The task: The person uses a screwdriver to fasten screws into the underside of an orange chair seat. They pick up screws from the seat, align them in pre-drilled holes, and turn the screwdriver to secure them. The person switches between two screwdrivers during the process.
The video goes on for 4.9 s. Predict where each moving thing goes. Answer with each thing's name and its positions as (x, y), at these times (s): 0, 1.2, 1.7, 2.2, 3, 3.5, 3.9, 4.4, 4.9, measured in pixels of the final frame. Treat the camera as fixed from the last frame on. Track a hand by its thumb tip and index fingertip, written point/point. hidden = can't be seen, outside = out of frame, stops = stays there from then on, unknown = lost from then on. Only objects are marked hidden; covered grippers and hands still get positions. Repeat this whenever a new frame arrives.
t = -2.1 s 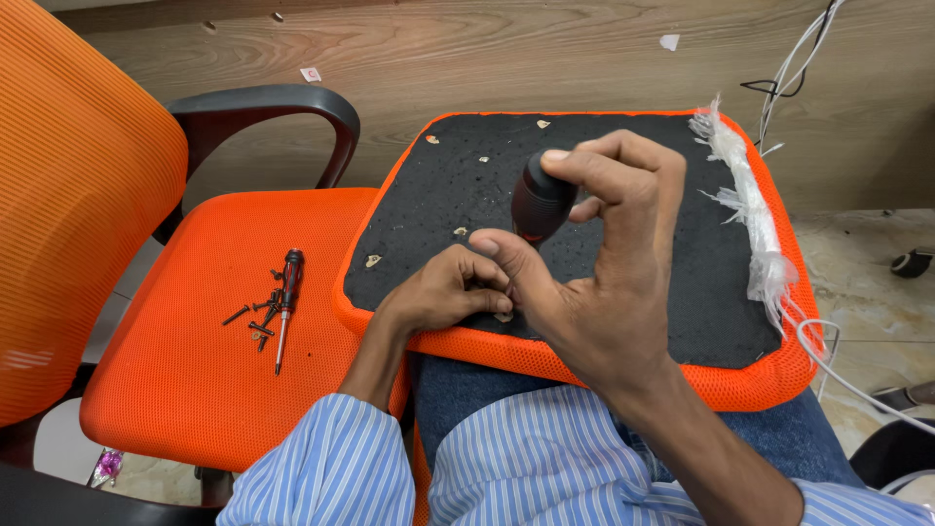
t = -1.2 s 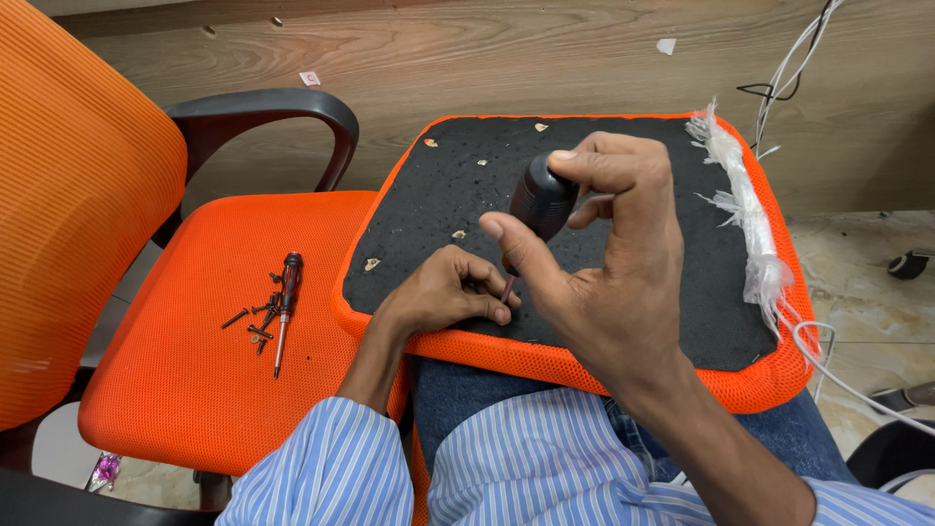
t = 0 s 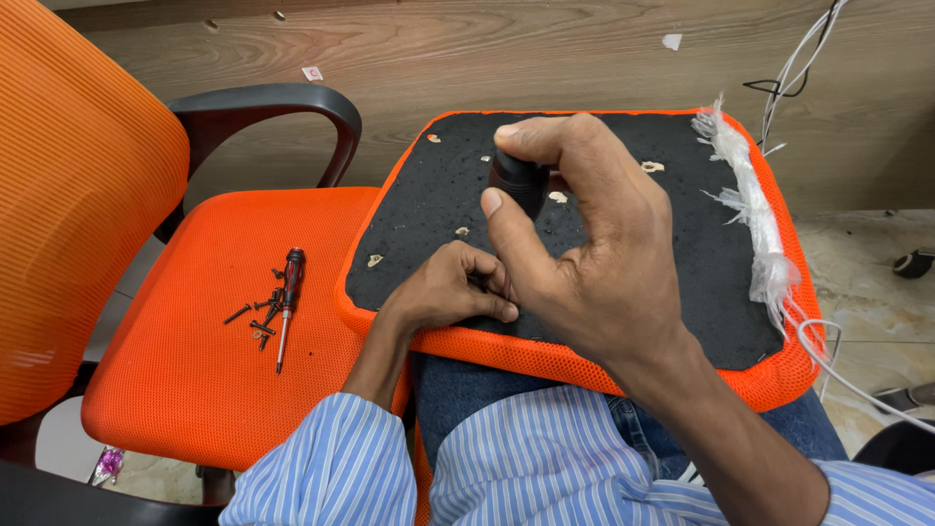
black-handled screwdriver: (517, 190) (491, 219) (563, 197) (567, 221) (567, 232) (556, 223) (490, 242) (337, 286) (255, 303)
small dark screw: hidden hidden hidden hidden hidden hidden hidden (266, 257) (217, 279)
left hand: (512, 316)/(509, 306) (509, 294)/(498, 279) (512, 279)/(515, 263) (463, 231)/(474, 228) (466, 242)/(471, 233) (454, 239)/(464, 228) (397, 236)/(407, 222) (261, 263)/(262, 247) (207, 279)/(203, 276)
right hand: (495, 200)/(509, 152) (462, 246)/(480, 171) (534, 207)/(608, 143) (548, 213)/(569, 195) (578, 215)/(568, 230) (618, 199)/(557, 210) (534, 222)/(492, 226) (364, 314)/(351, 274) (265, 332)/(259, 291)

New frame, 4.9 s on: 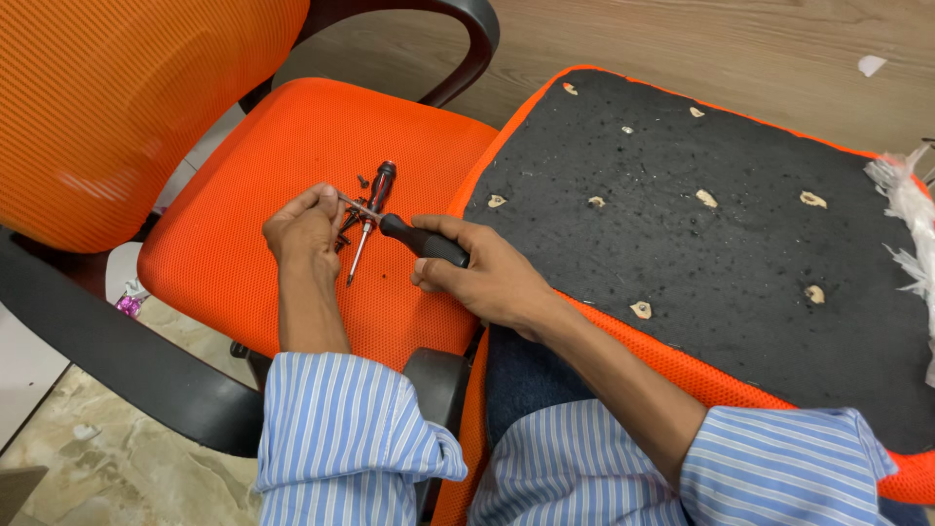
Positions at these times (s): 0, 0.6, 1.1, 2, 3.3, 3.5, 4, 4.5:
black-handled screwdriver: (408, 234) (400, 228) (414, 229) (570, 219) (779, 211) (795, 213) (770, 223) (799, 223)
orange seat cushion with black underside: (709, 248) (709, 248) (709, 248) (709, 248) (739, 235) (748, 239) stops
small dark screw: (336, 193) (324, 190) (346, 248) stops
left hand: (334, 191)/(327, 186) (323, 196)/(318, 177) (317, 177)/(303, 149) (480, 207)/(462, 179) (579, 298)/(549, 233) (580, 313)/(553, 248) (569, 237)/(548, 238) (566, 229)/(535, 178)
right hand: (416, 267)/(408, 222) (410, 261)/(407, 218) (426, 261)/(420, 220) (576, 261)/(563, 239) (775, 252)/(773, 238) (793, 253)/(789, 239) (775, 265)/(773, 244) (787, 268)/(789, 251)

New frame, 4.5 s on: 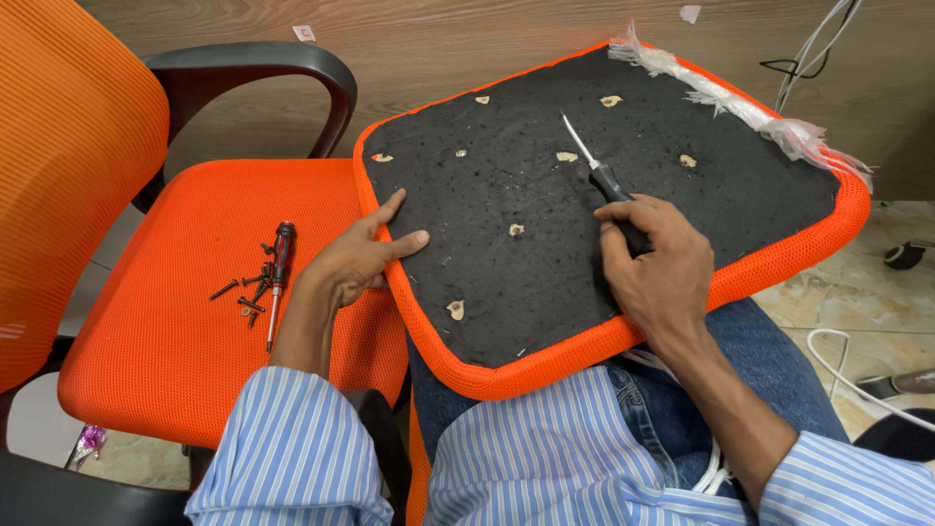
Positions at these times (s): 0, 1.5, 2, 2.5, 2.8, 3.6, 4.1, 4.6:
black-handled screwdriver: (606, 183) (626, 196) (638, 197) (633, 205) (625, 191) (553, 171) (496, 142) (469, 133)
orange seat cushion with black underside: (589, 205) (580, 231) (572, 243) (571, 247) (570, 252) stops
left hand: (426, 238)/(397, 197) (430, 206)/(384, 175) (417, 270)/(367, 239) (422, 322)/(362, 293) (433, 307)/(417, 265) (466, 260)/(486, 246) (485, 261)/(481, 248) (483, 265)/(477, 259)
right hand: (610, 224)/(608, 209) (628, 238)/(626, 223) (652, 240)/(649, 219) (649, 253)/(652, 202) (628, 200)/(656, 154) (528, 163)/(586, 127) (463, 144)/(523, 87) (450, 151)/(491, 97)

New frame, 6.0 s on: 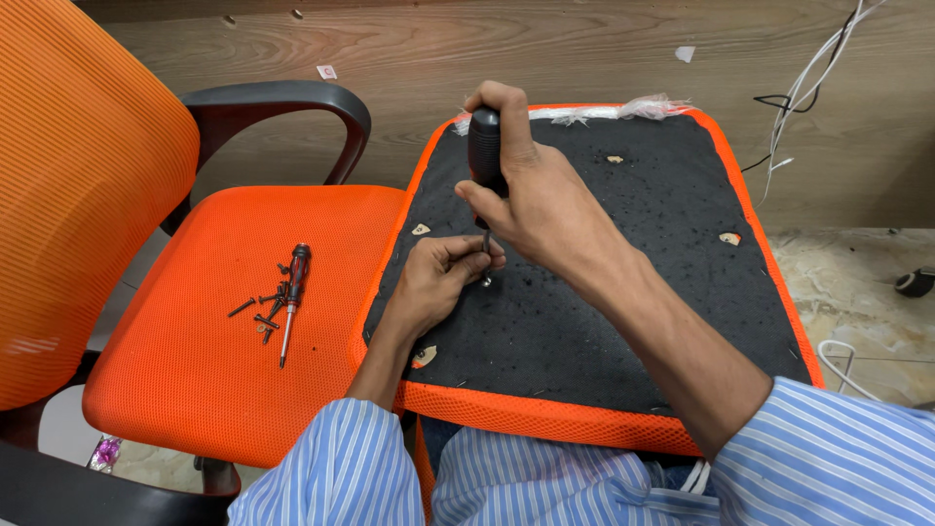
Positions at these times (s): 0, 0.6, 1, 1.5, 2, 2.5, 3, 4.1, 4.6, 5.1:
black-handled screwdriver: (486, 168) (484, 175) (495, 175) (501, 172) (504, 191) (502, 185) (501, 178) (504, 176) (501, 170) (497, 168)
left hand: (486, 256)/(500, 251) (489, 260)/(500, 266) (489, 262)/(499, 271) (492, 263)/(503, 263) (495, 262)/(503, 265) (495, 264)/(504, 265) (495, 263)/(504, 262) (494, 263)/(501, 254) (492, 268)/(501, 269) (489, 265)/(500, 266)
right hand: (465, 184)/(487, 102) (464, 198)/(473, 112) (470, 198)/(482, 114) (478, 205)/(480, 120) (472, 123)/(484, 152) (455, 125)/(484, 144) (449, 126)/(480, 139) (471, 182)/(528, 117) (472, 172)/(510, 105) (467, 175)/(492, 92)

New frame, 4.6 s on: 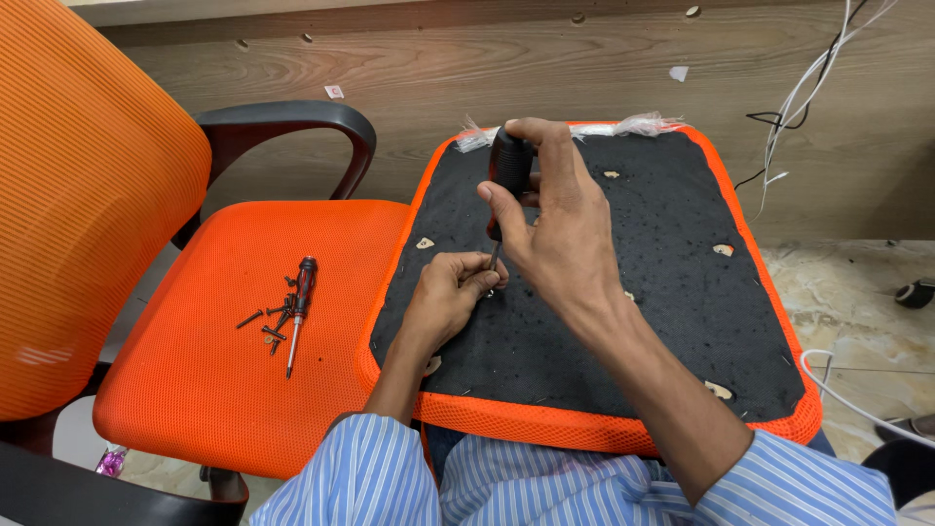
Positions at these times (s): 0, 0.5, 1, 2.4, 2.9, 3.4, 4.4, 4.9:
black-handled screwdriver: (505, 183) (502, 180) (495, 174) (500, 181) (509, 187) (498, 184) (507, 185) (487, 182)
right hand: (478, 184)/(514, 121) (473, 187)/(496, 108) (466, 187)/(483, 113) (474, 181)/(487, 137) (482, 190)/(506, 151) (457, 193)/(474, 137) (460, 191)/(489, 133) (461, 190)/(474, 118)

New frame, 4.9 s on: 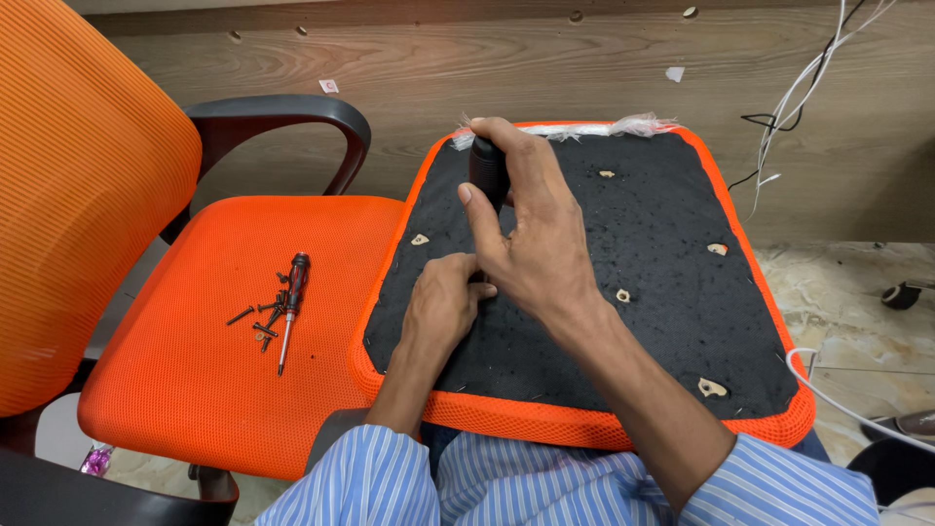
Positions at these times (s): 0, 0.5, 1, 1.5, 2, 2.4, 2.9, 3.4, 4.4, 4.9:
black-handled screwdriver: (488, 183) (469, 190) (495, 185) (489, 185) (475, 189) (464, 164) (465, 179) (474, 181) (476, 184) (503, 190)
right hand: (461, 191)/(477, 117) (458, 213)/(448, 129) (476, 203)/(493, 130) (461, 198)/(477, 130) (432, 209)/(468, 141) (453, 171)/(449, 100) (447, 192)/(449, 128) (460, 200)/(465, 140) (461, 198)/(469, 143) (468, 208)/(506, 138)

